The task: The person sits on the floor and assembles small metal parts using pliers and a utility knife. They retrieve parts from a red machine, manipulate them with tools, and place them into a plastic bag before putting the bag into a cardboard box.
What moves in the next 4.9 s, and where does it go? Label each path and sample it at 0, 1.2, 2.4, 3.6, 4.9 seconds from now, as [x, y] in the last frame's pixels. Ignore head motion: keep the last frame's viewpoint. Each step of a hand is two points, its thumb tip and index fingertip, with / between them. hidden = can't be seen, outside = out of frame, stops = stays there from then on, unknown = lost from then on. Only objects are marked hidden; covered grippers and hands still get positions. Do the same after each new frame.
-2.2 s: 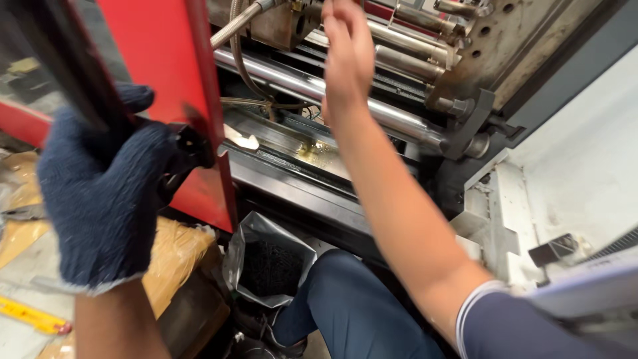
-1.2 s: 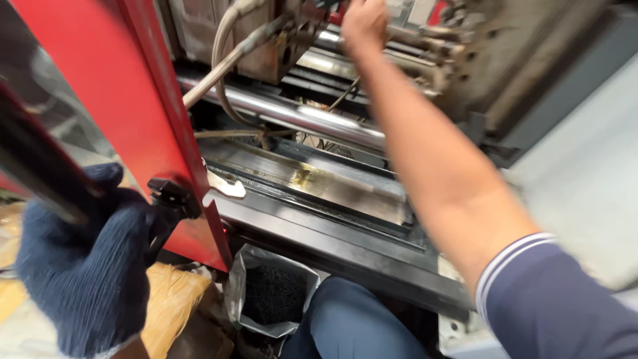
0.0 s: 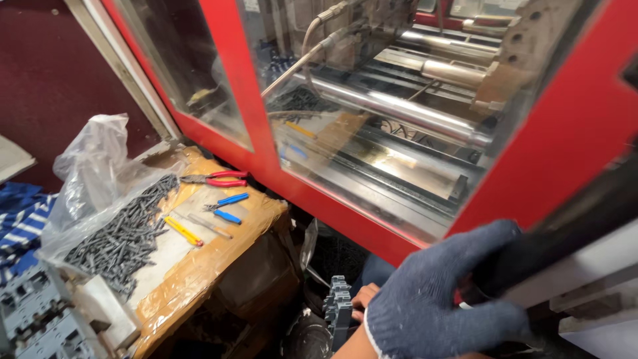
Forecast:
red sliding machine door with window: [389, 120] [346, 225] stops
grey molded plastic housing: [339, 309] [276, 313] [281, 334] [325, 328] [280, 338]
blue-handled cutting nippers: [226, 207] [255, 212] [300, 353] [317, 283] [314, 352]
left hand: [516, 325]/[507, 235] [278, 305]/[257, 283] [298, 340]/[274, 304] [309, 323]/[315, 303] [294, 350]/[275, 308]
right hand: [363, 322]/[361, 312] [272, 182]/[275, 184] outside/[317, 333] [330, 277]/[325, 281] outside/[306, 348]

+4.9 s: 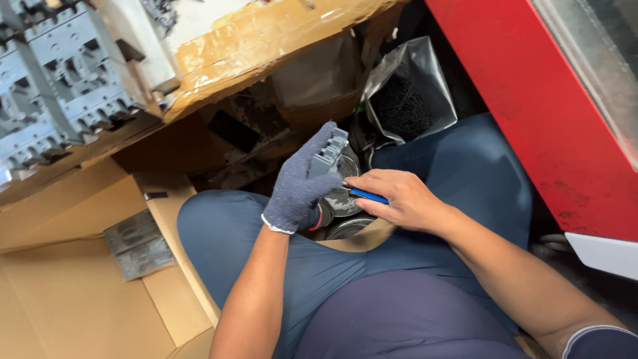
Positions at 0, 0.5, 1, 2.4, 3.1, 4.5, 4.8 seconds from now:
grey molded plastic housing: [327, 160] [303, 152] [343, 139] [246, 17] [231, 20] [342, 141] [253, 32]
blue-handled cutting nippers: [367, 194] [374, 167] [368, 51] outside stops
flat metal file: [309, 4] [309, 4] [309, 4] [341, 100] [265, 47] [337, 72] [400, 17]
left hand: [339, 179]/[331, 128] [292, 144]/[316, 129] [352, 151]/[332, 116] [255, 20]/outside [251, 34]/[247, 4] [358, 168]/[333, 102] [270, 44]/[257, 12]
right hand: [360, 204]/[348, 180] [380, 158]/[367, 159] [361, 68]/[374, 34] [349, 104]/[342, 117] [262, 64]/[265, 81] [342, 96]/[341, 98] [388, 55]/[373, 73]

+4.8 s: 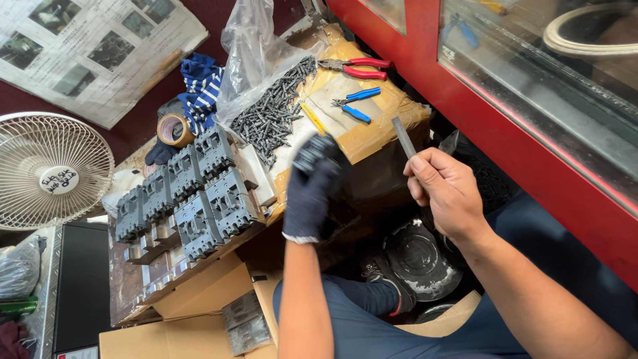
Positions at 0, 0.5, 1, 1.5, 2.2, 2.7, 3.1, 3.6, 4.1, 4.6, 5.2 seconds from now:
grey molded plastic housing: [321, 160] [313, 155] [311, 153] [310, 151] [321, 176] [369, 231] [367, 215] [386, 208] [397, 204] [404, 218] [433, 259]
flat metal file: [408, 146] [344, 188] [333, 175] [335, 174] [401, 203] [411, 195] [371, 175] [321, 134] [337, 144] stops
yellow utility knife: [312, 118] [312, 118] [312, 118] [312, 118] [312, 118] [312, 118] [312, 118] [312, 118] [290, 119] [373, 159] [443, 239]
left hand: [332, 166]/[323, 146] [317, 164]/[306, 141] [317, 160]/[306, 138] [318, 159]/[305, 137] [317, 179]/[312, 162] [354, 238]/[358, 226] [375, 213]/[369, 199] [391, 210]/[378, 202] [406, 210]/[398, 202] [404, 209]/[405, 198] [433, 256]/[438, 231]
right hand: [415, 162]/[408, 175] [352, 193]/[354, 206] [332, 175]/[335, 189] [334, 175]/[336, 188] [406, 208]/[408, 220] [422, 205]/[417, 209] [390, 183]/[382, 173] [331, 110]/[331, 99] [310, 117]/[309, 110] [377, 170]/[373, 156] [436, 239]/[436, 231]

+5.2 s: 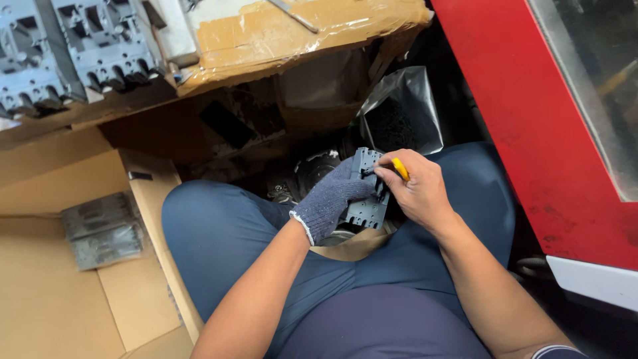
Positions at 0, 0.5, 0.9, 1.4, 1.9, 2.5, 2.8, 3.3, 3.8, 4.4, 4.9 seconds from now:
grey molded plastic housing: [368, 188] [360, 190] [360, 189] [362, 190] [365, 192] [362, 202] [361, 204] [359, 204] [375, 173] [315, 164] [322, 165]
yellow utility knife: [399, 169] [384, 177] [390, 174] [378, 186] [374, 194] [373, 201] [373, 203] [376, 202] [427, 164] [356, 207] [347, 205]
left hand: [372, 185]/[379, 162] [369, 191]/[369, 170] [368, 194]/[369, 166] [370, 196]/[371, 171] [377, 204]/[375, 181] [373, 211]/[375, 183] [368, 215]/[371, 183] [374, 208]/[375, 185] [356, 180]/[356, 146] [289, 142]/[321, 132] [299, 145]/[328, 131]
right hand: [380, 169]/[382, 161] [369, 184]/[371, 172] [374, 178]/[377, 174] [387, 189]/[377, 179] [379, 203]/[379, 188] [372, 200]/[378, 192] [372, 201]/[376, 193] [368, 194]/[380, 193] [386, 177]/[395, 163] [354, 210]/[349, 200] [344, 209]/[344, 207]

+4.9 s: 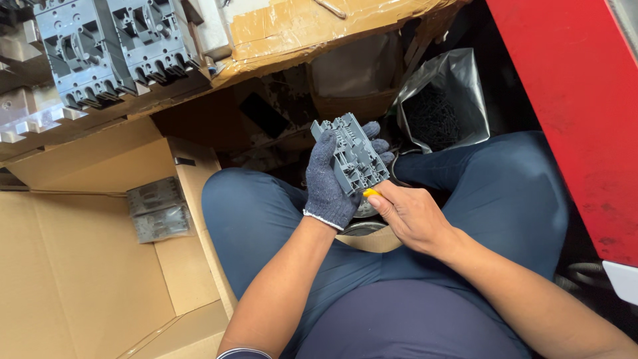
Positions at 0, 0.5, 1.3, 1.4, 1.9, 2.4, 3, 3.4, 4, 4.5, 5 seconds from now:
grey molded plastic housing: [350, 154] [343, 156] [336, 145] [334, 146] [331, 145] [321, 142] [323, 150] [315, 151] [330, 149] [345, 167] [366, 180]
yellow utility knife: [373, 194] [367, 200] [364, 205] [362, 206] [358, 205] [370, 179] [373, 174] [370, 177] [391, 179] [395, 178] [431, 142]
left hand: [327, 133]/[357, 119] [325, 136]/[353, 128] [321, 139]/[332, 104] [321, 141]/[331, 105] [319, 141]/[327, 103] [292, 131]/[315, 107] [294, 132]/[319, 112] [282, 134]/[313, 113] [302, 149]/[322, 101] [291, 144]/[352, 115] [349, 146]/[379, 129]
right hand: [371, 199]/[371, 197] [366, 204]/[371, 218] [360, 213]/[362, 207] [359, 214]/[361, 208] [356, 215]/[361, 210] [371, 189]/[374, 171] [375, 183]/[377, 164] [371, 184]/[368, 173] [379, 186]/[371, 174] [373, 198]/[374, 169] [424, 153]/[411, 156]

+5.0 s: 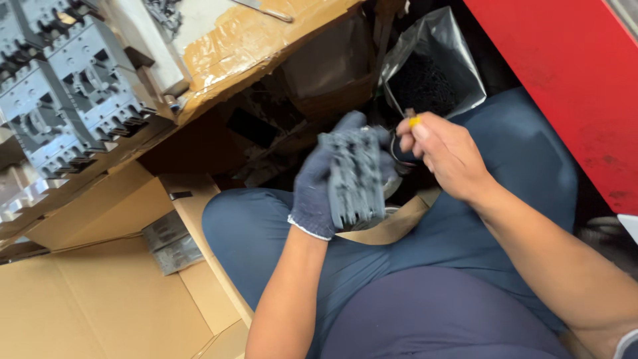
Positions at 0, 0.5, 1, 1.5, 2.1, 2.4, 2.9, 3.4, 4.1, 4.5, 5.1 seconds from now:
grey molded plastic housing: [354, 177] [325, 159] [320, 160] [313, 157] [313, 158] [308, 157] [312, 158] [310, 159] [308, 160] [315, 164] [344, 163]
yellow utility knife: [415, 123] [360, 197] [354, 199] [379, 182] [370, 174] [377, 165] [364, 187] [363, 187] [388, 176] [396, 172] [391, 190]
left hand: [328, 148]/[357, 122] [292, 140]/[311, 110] [294, 138]/[304, 111] [286, 139]/[295, 111] [286, 146]/[292, 113] [285, 147]/[284, 112] [284, 148]/[288, 111] [284, 148]/[288, 112] [281, 153]/[284, 112] [280, 167]/[288, 109] [304, 135]/[335, 117]
right hand: [409, 136]/[398, 141] [363, 200]/[367, 199] [359, 212]/[364, 213] [375, 189]/[367, 175] [375, 184]/[361, 167] [381, 168]/[365, 169] [366, 194]/[358, 180] [365, 195]/[356, 180] [373, 187]/[367, 179] [383, 183]/[374, 166] [384, 192]/[373, 170]

